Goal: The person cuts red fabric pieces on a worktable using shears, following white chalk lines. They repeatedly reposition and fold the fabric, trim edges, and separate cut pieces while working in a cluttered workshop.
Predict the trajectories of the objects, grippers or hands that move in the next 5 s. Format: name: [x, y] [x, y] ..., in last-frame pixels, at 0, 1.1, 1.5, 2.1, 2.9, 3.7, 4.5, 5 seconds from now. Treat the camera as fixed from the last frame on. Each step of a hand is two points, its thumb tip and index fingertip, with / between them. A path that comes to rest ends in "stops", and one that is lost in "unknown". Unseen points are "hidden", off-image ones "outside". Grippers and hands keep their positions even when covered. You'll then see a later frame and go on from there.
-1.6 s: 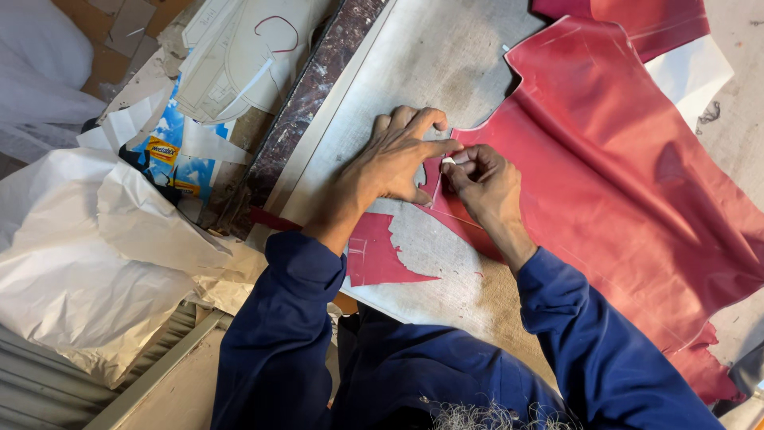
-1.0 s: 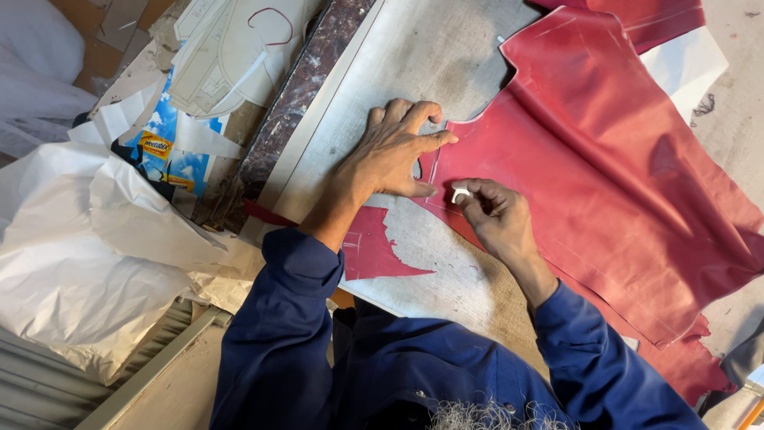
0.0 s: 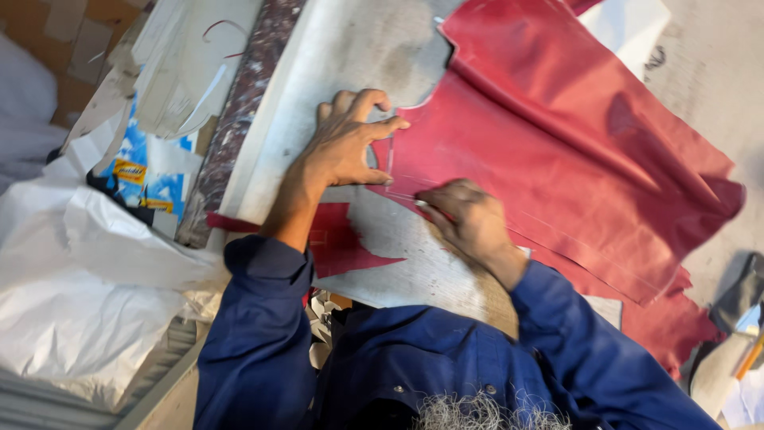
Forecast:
white tailor's chalk: [421, 204] [595, 277] [559, 260] [590, 275] [591, 264] [683, 180] [387, 155] [483, 187]
large red leather panel: [561, 149] [553, 157] [553, 157] [553, 157] [549, 168] [672, 118] stops
left hand: [384, 188]/[402, 129] [373, 195]/[388, 137] [370, 195]/[388, 135] [387, 151]/[381, 126] [408, 108]/[403, 88] [504, 15]/outside [372, 165]/[372, 143] [370, 165]/[370, 144]
right hand: [424, 209]/[420, 198] [592, 278]/[598, 272] [563, 268]/[563, 258] [586, 275]/[587, 275] [585, 261]/[590, 264] [666, 186]/[669, 200] [398, 169]/[392, 156] [495, 197]/[492, 185]

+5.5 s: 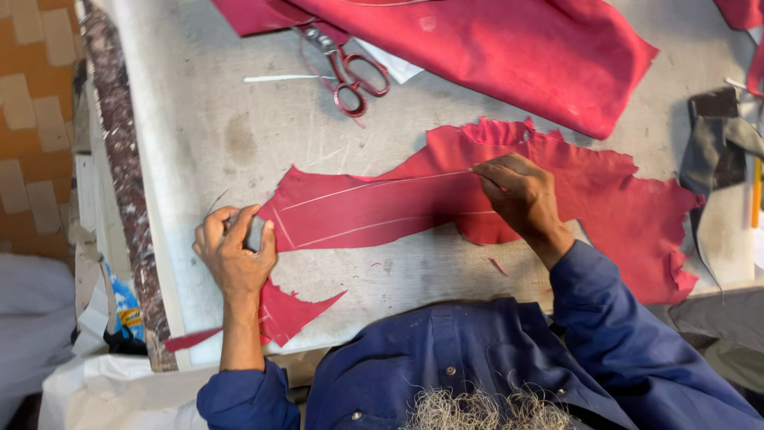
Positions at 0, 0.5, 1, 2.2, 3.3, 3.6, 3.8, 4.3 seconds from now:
white tailor's chalk: [473, 170] [508, 169] [542, 169] [597, 143] stops
ragged red leather piece: [573, 191] [573, 191] [573, 191] [573, 191] [584, 202] [585, 201] [583, 197] [560, 191]
red-handled shears: [340, 66] [340, 66] [340, 66] [335, 58] [535, 291] [525, 273] [526, 271] [541, 244]
left hand: [272, 226]/[258, 211] [267, 228]/[253, 212] [264, 226]/[249, 213] [392, 254]/[373, 242] [511, 247]/[509, 222] [500, 236]/[507, 228] [500, 236]/[507, 229] [500, 235]/[505, 223]
right hand: [478, 174]/[473, 169] [445, 183]/[438, 175] [550, 173]/[547, 166] [360, 92]/[357, 79] [549, 305]/[535, 331] [515, 286]/[519, 309] [514, 289]/[521, 312] [545, 267]/[552, 295]

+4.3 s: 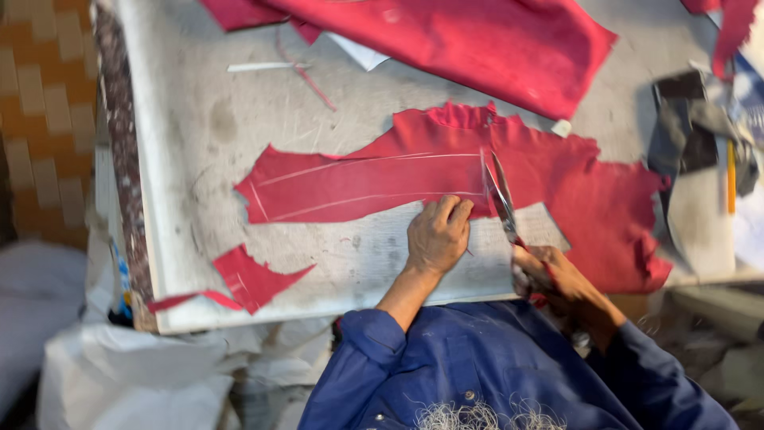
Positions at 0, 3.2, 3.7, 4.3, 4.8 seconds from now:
ragged red leather piece: [513, 167] [648, 223] [648, 223] [500, 157] [498, 155]
red-handled shears: [511, 229] hidden hidden [518, 208] [523, 200]
right hand: [512, 250]/[521, 280] outside outside [550, 240]/[548, 213] [566, 217]/[573, 209]

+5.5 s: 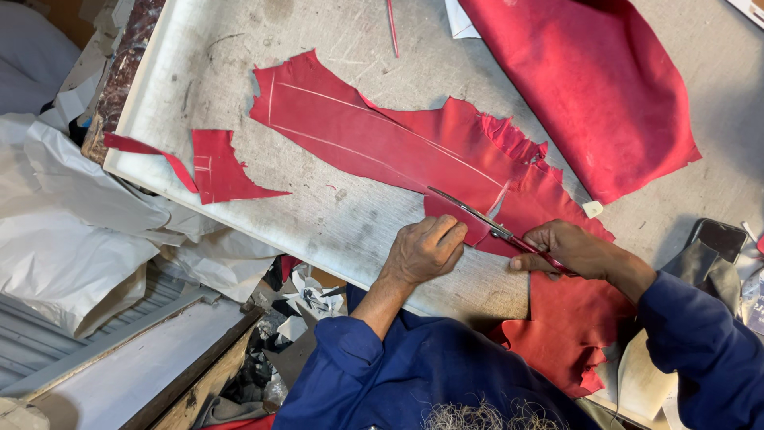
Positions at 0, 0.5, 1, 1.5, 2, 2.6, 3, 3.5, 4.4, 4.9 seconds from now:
ragged red leather piece: [525, 203] [517, 186] [504, 164] [525, 231] [529, 240] [482, 191] [481, 138] [441, 170] [421, 170] [487, 219]
red-handled shears: [504, 234] [476, 217] [454, 199] [426, 177] [396, 161] [353, 147] [337, 149] [290, 189] [272, 183] [301, 168]
left hand: [458, 237]/[460, 230] [457, 238]/[457, 232] [458, 241]/[453, 239] [459, 236]/[452, 239] [460, 235]/[450, 241] [462, 234]/[452, 240] [456, 259]/[461, 246] [240, 125]/[247, 100] [247, 121]/[245, 115] [244, 138]/[241, 134]
right hand: [511, 268]/[543, 270] [487, 252]/[523, 253] [462, 232]/[494, 234] [432, 211]/[468, 208] [404, 198]/[443, 186] [356, 178]/[402, 171] [342, 190]/[386, 174] [295, 209]/[289, 240] [251, 193]/[261, 227] [282, 203]/[292, 225]

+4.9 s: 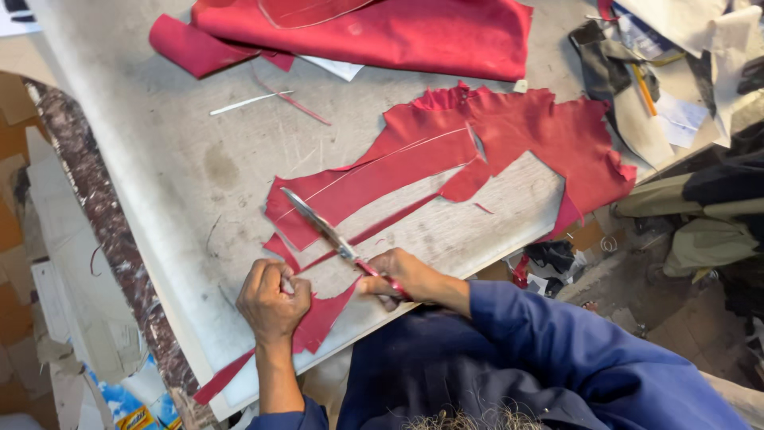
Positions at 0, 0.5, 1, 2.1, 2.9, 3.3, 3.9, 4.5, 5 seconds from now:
ragged red leather piece: [501, 137] [514, 121] [532, 120] [522, 135] [514, 135] [509, 127] [495, 118] [497, 117] [440, 132]
red-handled shears: [346, 251] [546, 178] [516, 115] [468, 129] [430, 137] [400, 144] [374, 156] [349, 167] [315, 162]
left hand: [292, 275]/[289, 274] [450, 185]/[448, 173] [467, 156]/[461, 153] [459, 160]/[460, 164] [460, 154]/[461, 162] [462, 154]/[463, 163] [465, 149]/[462, 161] [465, 154]/[463, 160] [457, 153]/[448, 144]
right hand: [363, 283]/[381, 291] [553, 191]/[573, 209] [537, 127]/[552, 118] [499, 145]/[506, 122] [458, 149]/[473, 128] [432, 155]/[443, 135] [403, 165]/[415, 139] [376, 181]/[384, 157] [360, 145]/[341, 132]

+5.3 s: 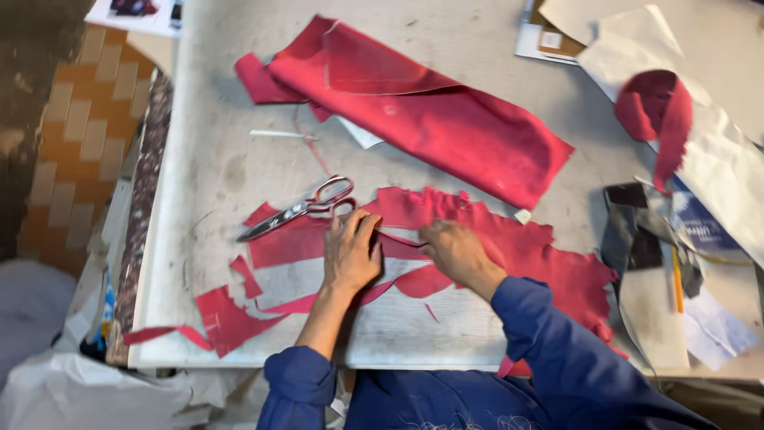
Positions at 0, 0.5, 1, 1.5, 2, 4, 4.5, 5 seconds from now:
ragged red leather piece: [519, 245] [519, 245] [534, 287] [514, 350] [397, 282] [422, 269] stops
long red leather strip: [310, 242] [534, 136] [592, 133] hidden hidden [561, 121] [711, 257] [409, 286]
left hand: [379, 246]/[378, 219] [434, 146]/[426, 122] [472, 227]/[466, 211] [353, 307]/[351, 299] [243, 298]/[239, 276] [283, 359]/[283, 340] [443, 350]/[461, 321] unknown
right hand: [418, 252]/[421, 237] [654, 215]/[671, 196] [598, 367]/[612, 363] [679, 351]/[710, 341] [523, 287]/[536, 274] [612, 127]/[616, 124] [739, 234]/outside [470, 296]/[481, 269]

